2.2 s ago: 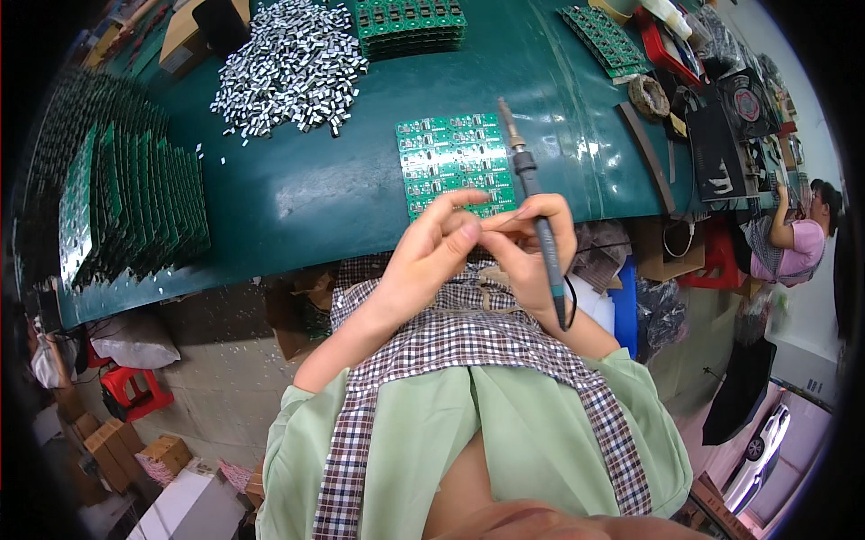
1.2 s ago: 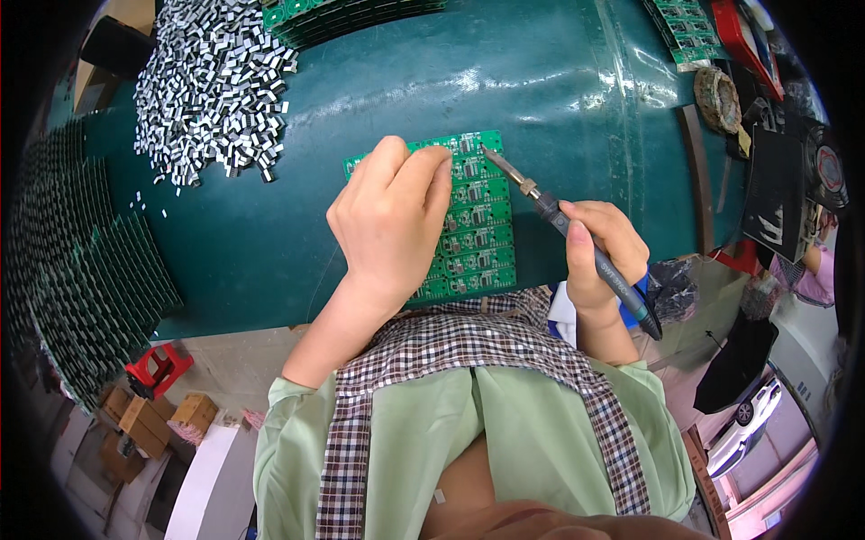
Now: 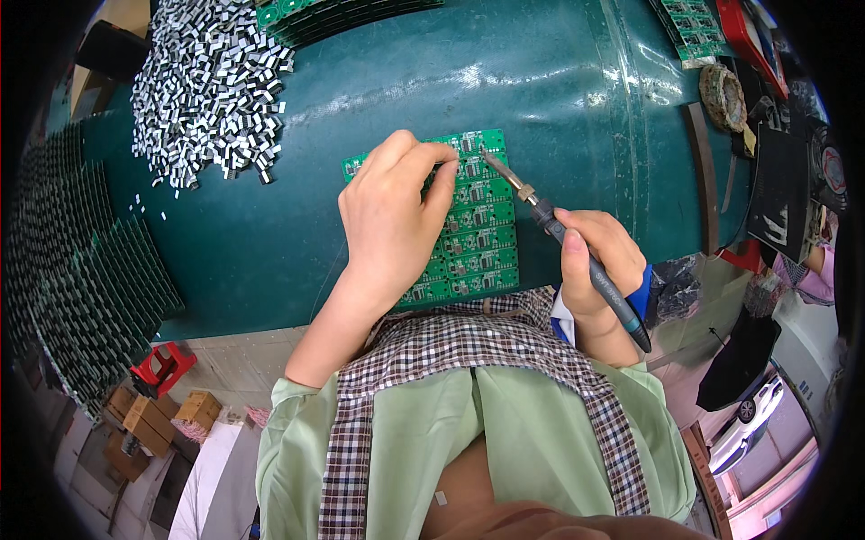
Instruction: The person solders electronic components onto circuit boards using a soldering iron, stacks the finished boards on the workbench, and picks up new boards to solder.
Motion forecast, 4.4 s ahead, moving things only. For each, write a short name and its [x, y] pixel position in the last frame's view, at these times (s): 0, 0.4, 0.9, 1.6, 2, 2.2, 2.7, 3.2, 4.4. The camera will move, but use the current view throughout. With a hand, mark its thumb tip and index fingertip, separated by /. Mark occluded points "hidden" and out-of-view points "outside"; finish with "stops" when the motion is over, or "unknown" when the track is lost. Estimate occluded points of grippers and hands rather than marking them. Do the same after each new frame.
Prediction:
soldering iron: [556, 227] [554, 243] [550, 237] [554, 260] [549, 261] [547, 263] [550, 268] [553, 282] [551, 299]
thin solder wire: [462, 159] [465, 178] [464, 177] [468, 193] [470, 196] [471, 195] [468, 204] [468, 221] [469, 240]
left hand: [447, 168]/[440, 163] [453, 187]/[447, 180] [450, 185]/[448, 178] [449, 204]/[447, 195] [453, 204]/[451, 196] [456, 204]/[455, 196] [457, 211]/[454, 204] [455, 226]/[454, 220] [461, 247]/[461, 238]
right hand: [559, 227]/[562, 212] [564, 240]/[566, 232] [556, 238]/[558, 226] [563, 260]/[566, 249] [557, 263]/[559, 252] [555, 264]/[556, 253] [559, 270]/[560, 259] [563, 284]/[564, 273] [561, 301]/[562, 290]

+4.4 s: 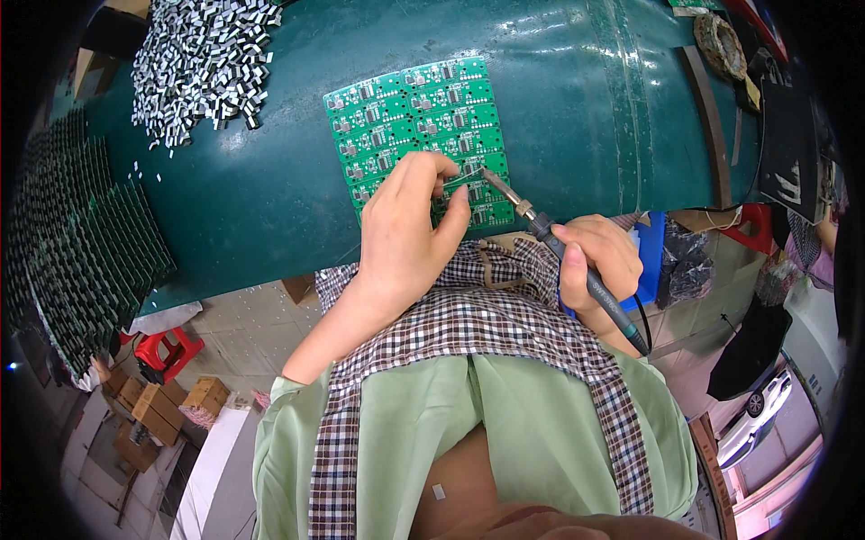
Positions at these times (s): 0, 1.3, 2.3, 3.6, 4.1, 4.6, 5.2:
soldering iron: [551, 239] [549, 256] [547, 262] [552, 274] [602, 246] [476, 150] [462, 145]
thin solder wire: [459, 178] [464, 194] [470, 197] [417, 229] [83, 252] [372, 101] [378, 95]
left hand: [452, 187]/[451, 175] [453, 203]/[453, 194] [451, 209]/[454, 201] [400, 235]/[397, 229] [98, 249]/[85, 241] [365, 108]/[357, 104] [372, 104]/[366, 102]
right hand: [563, 241]/[563, 230] [558, 257]/[561, 247] [553, 265]/[555, 251] [561, 277]/[562, 265] [579, 276]/[607, 240] [486, 148]/[480, 129] [471, 147]/[467, 126]

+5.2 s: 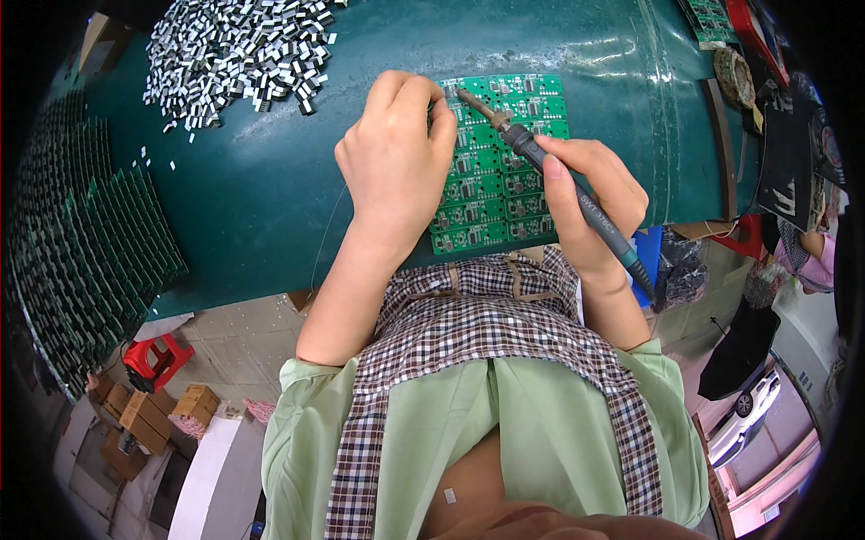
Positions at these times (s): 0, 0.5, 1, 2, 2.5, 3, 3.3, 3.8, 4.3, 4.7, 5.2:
soldering iron: [539, 157] [547, 178] [540, 170] [542, 197] [543, 205] [554, 222] [547, 230] [542, 242] [545, 250] [539, 255] [545, 269]
thin solder wire: [445, 96] [447, 117] [445, 115] [452, 130] [453, 144] [456, 153] [456, 164] [465, 173] [460, 183] [466, 188] [462, 204]
left hand: [438, 105]/[431, 101] [439, 125]/[434, 116] [437, 124]/[434, 115] [439, 133]/[435, 126] [441, 150]/[439, 140] [441, 161]/[439, 152] [444, 175]/[443, 166] [450, 177]/[448, 171] [449, 193]/[447, 185] [457, 191]/[457, 186] [451, 213]/[450, 207]
right hand: [545, 159]/[547, 139] [558, 184]/[556, 163] [553, 177]/[552, 155] [552, 202]/[552, 182] [554, 213]/[553, 195] [564, 231]/[564, 213] [558, 236]/[558, 218] [554, 249]/[554, 232] [553, 255]/[554, 239] [553, 264]/[551, 247] [556, 275]/[556, 258]

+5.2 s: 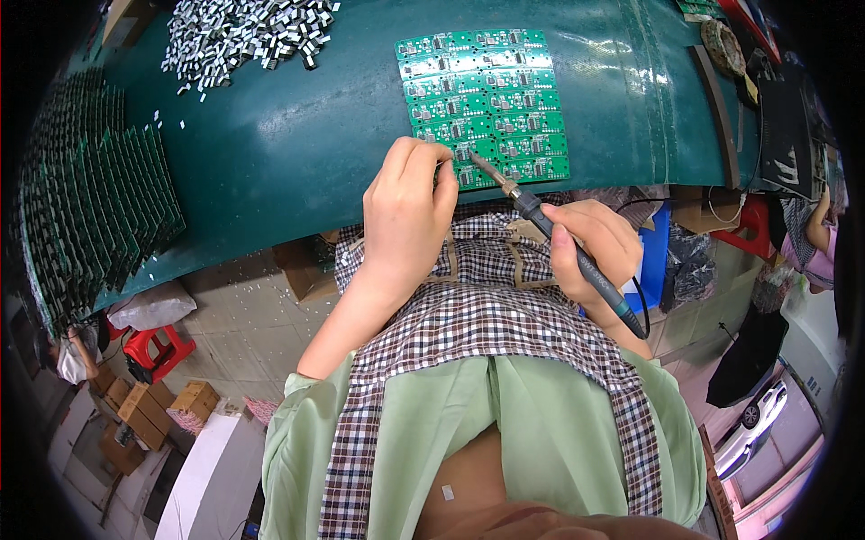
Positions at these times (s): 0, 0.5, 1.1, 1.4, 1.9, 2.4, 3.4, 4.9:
soldering iron: [542, 220] [540, 228] [543, 236] [540, 243] [601, 169] [628, 153] outside [591, 133]
thin solder wire: [456, 158] [462, 161] [462, 172] [468, 176] hidden hidden hidden hidden
green circuit board panel: [485, 108] [485, 108] [485, 108] [485, 108] [482, 99] [250, 257] hidden hidden
green circuit board panel: hidden hidden hidden hidden hidden outside outside [491, 153]
left hand: [444, 168]/[443, 160] [455, 168]/[454, 161] [452, 182]/[450, 173] [456, 182]/[456, 179] [438, 172]/[419, 151] [170, 297]/[176, 268] unknown
right hand: [555, 227]/[553, 207] [553, 237]/[553, 218] [553, 244]/[552, 227] [550, 250]/[549, 233] [578, 186]/[603, 153] [616, 142]/[619, 112] outside [562, 148]/[568, 137]

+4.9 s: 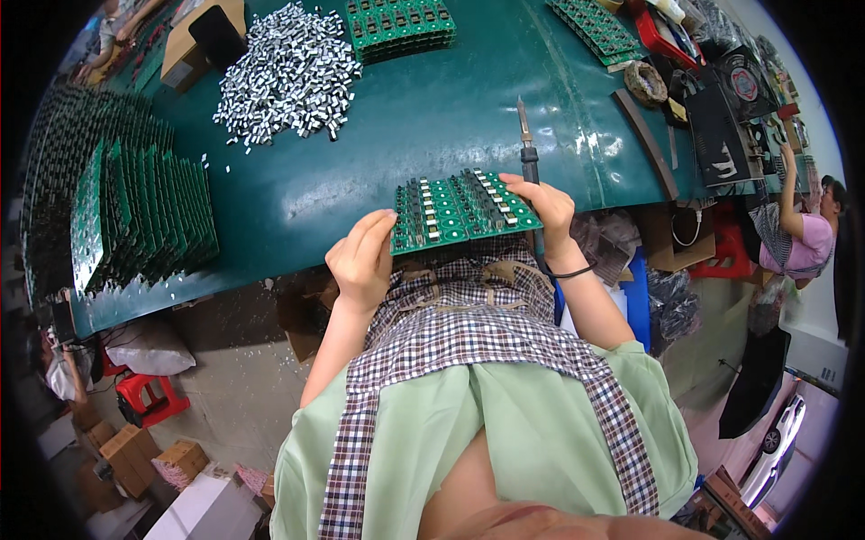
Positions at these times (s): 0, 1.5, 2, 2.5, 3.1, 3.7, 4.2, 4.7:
soldering iron: [531, 178] [535, 193] [537, 158] [434, 177] [453, 176] [529, 178] [527, 183] [502, 172]
green circuit board panel: [462, 211] [466, 238] [461, 243] [458, 245] [458, 243] [455, 245] stops
left hand: [388, 226]/[391, 216] [393, 249]/[400, 218] [399, 251]/[407, 236] [398, 252]/[408, 237] [401, 255]/[407, 237] [389, 253]/[401, 239] stops
right hand: [512, 195]/[513, 184] [510, 209]/[514, 200] [510, 197]/[512, 186] [439, 218]/[433, 204] [458, 211]/[451, 194] [512, 211]/[513, 197] [502, 216]/[507, 199] [485, 207]/[487, 190]

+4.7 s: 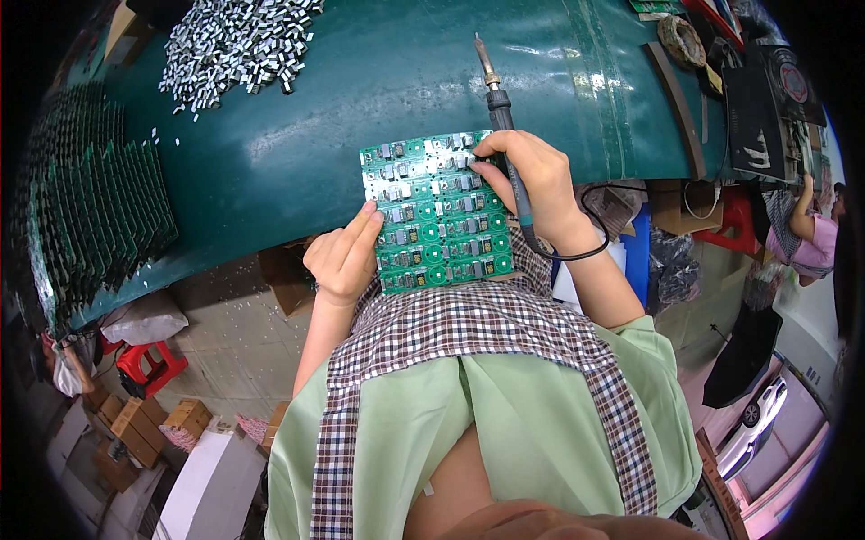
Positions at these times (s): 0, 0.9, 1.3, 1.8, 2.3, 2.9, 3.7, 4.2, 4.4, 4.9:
soldering iron: [504, 126] [551, 173] [583, 116] [531, 93] [567, 107] [540, 125] [527, 127] [540, 135] [533, 132] [539, 143]
thin solder wire: hidden hidden hidden hidden [376, 70] [445, 80] [450, 84] [443, 96] [444, 93] [447, 106]
green circuit board panel: [438, 213] [439, 204] [437, 153] [430, 135] [430, 146] stops
left hand: [364, 221]/[374, 211] [362, 209]/[371, 197] [363, 179]/[350, 170] [366, 150]/[349, 149] [347, 79]/[357, 58] [430, 95]/[433, 86] [434, 99]/[437, 89] [429, 104]/[434, 92] [425, 105]/[429, 92] [436, 119]/[434, 109]
right hand: [480, 166]/[484, 148] [512, 201]/[520, 188] [520, 148]/[550, 128] [498, 117]/[509, 103] [599, 146]/[579, 91] [547, 129]/[545, 112] [532, 134]/[531, 115] [545, 140]/[545, 118] [540, 142]/[536, 120] [546, 147]/[545, 129]

